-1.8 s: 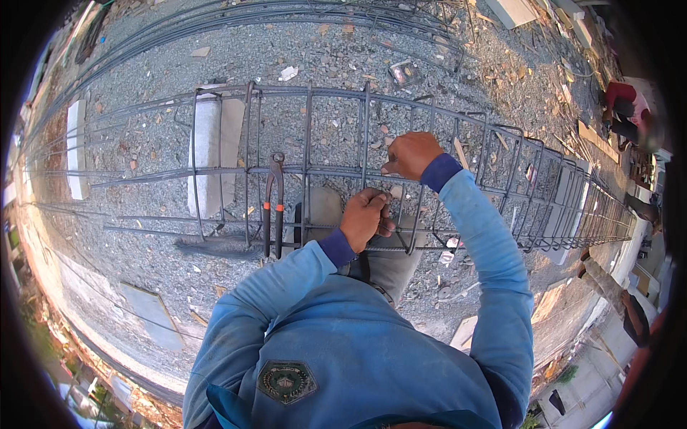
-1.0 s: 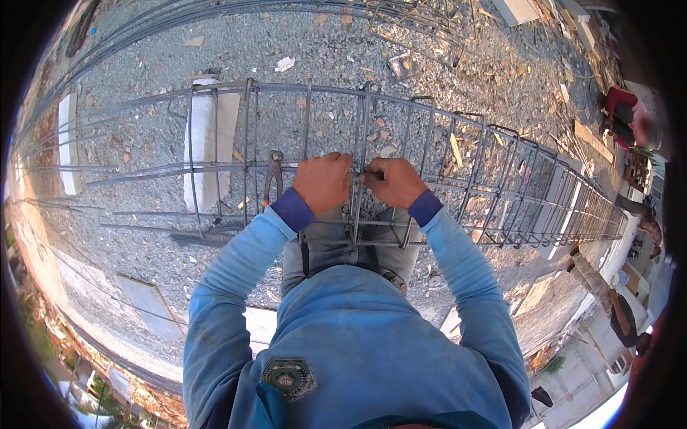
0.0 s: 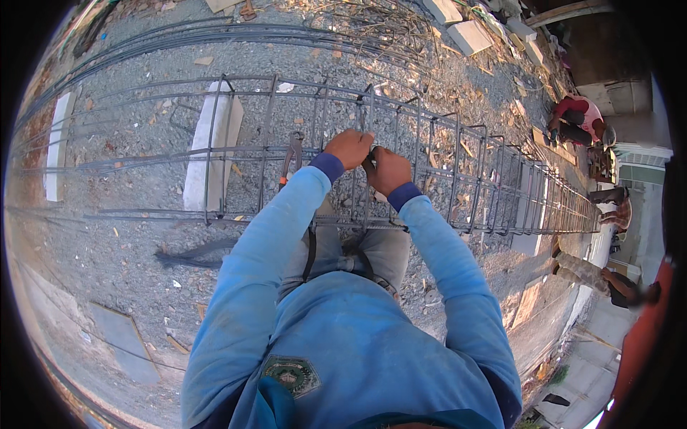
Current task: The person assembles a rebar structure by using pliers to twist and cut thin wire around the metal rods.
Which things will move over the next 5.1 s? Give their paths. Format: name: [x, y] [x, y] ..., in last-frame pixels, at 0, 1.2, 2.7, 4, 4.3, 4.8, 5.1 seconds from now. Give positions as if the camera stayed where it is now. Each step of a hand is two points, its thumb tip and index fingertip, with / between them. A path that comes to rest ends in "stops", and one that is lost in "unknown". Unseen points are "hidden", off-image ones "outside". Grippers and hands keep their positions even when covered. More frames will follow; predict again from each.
pliers with black and orange handles: [288, 178] [288, 178] [411, 158] [385, 145] [387, 147] [388, 175] [393, 173]
short thin tie wire: [370, 153] [375, 170] [367, 156] [367, 156] [367, 156] hidden hidden
left hand: [365, 147]/[367, 136] [366, 158]/[371, 163] [397, 162]/[397, 170] [396, 147]/[412, 157] stops
right hand: [367, 163]/[376, 155] [383, 183]/[385, 181] [445, 163]/[424, 143] [438, 145]/[421, 128] [444, 143]/[428, 126] [413, 194]/[442, 190] [420, 197]/[440, 186]

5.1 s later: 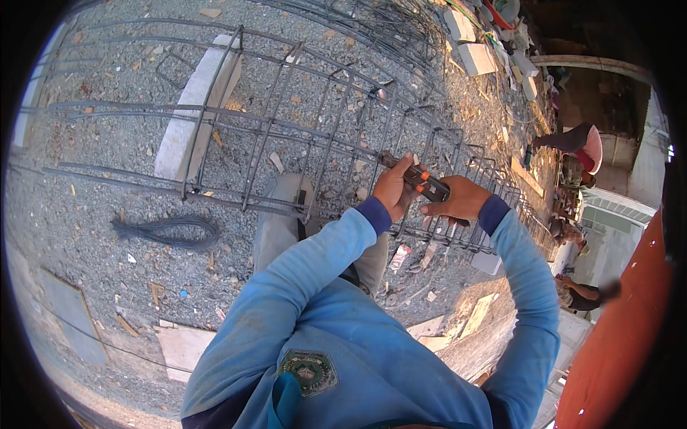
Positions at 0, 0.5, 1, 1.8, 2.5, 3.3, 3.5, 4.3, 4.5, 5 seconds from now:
pliers with black and orange handles: [423, 181] [426, 177] [427, 177] [425, 180] [430, 187] [435, 178] [434, 177] [427, 200] [402, 222] [438, 217]
left hand: [409, 156]/[414, 163] [411, 153]/[420, 160] [421, 157]/[423, 170] [420, 156]/[427, 174] [425, 193]/[450, 165] [420, 181]/[430, 167] [425, 177]/[430, 167] [418, 210]/[429, 184] [402, 216]/[397, 203] [396, 227]/[396, 226]
right hand: [425, 207]/[442, 200] [457, 205]/[451, 174] [450, 207]/[438, 175] [448, 202]/[450, 190] [433, 212]/[443, 203] [444, 192]/[448, 172] [440, 188]/[448, 174] [414, 222]/[415, 233] [387, 242]/[386, 247] [421, 228]/[423, 227]

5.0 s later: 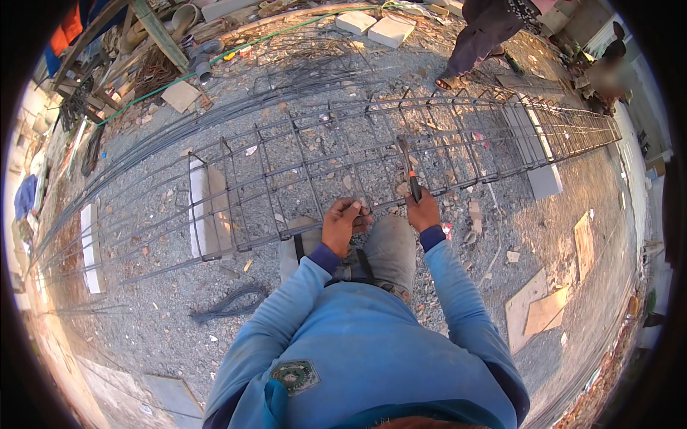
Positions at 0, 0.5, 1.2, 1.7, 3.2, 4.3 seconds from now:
short thin tie wire: [363, 208] [381, 179] [373, 162] [353, 162] [351, 159] [366, 161]
left hand: [357, 204]/[360, 204] [375, 173]/[381, 174] [374, 167]/[374, 169] [355, 171]/[370, 172] [349, 153]/[349, 167] [358, 161]/[354, 158]
right hand: [407, 194]/[413, 192] [385, 183]/[379, 178] [383, 146]/[378, 149] [355, 154]/[358, 155] [350, 166]/[359, 159] [374, 172]/[378, 177]

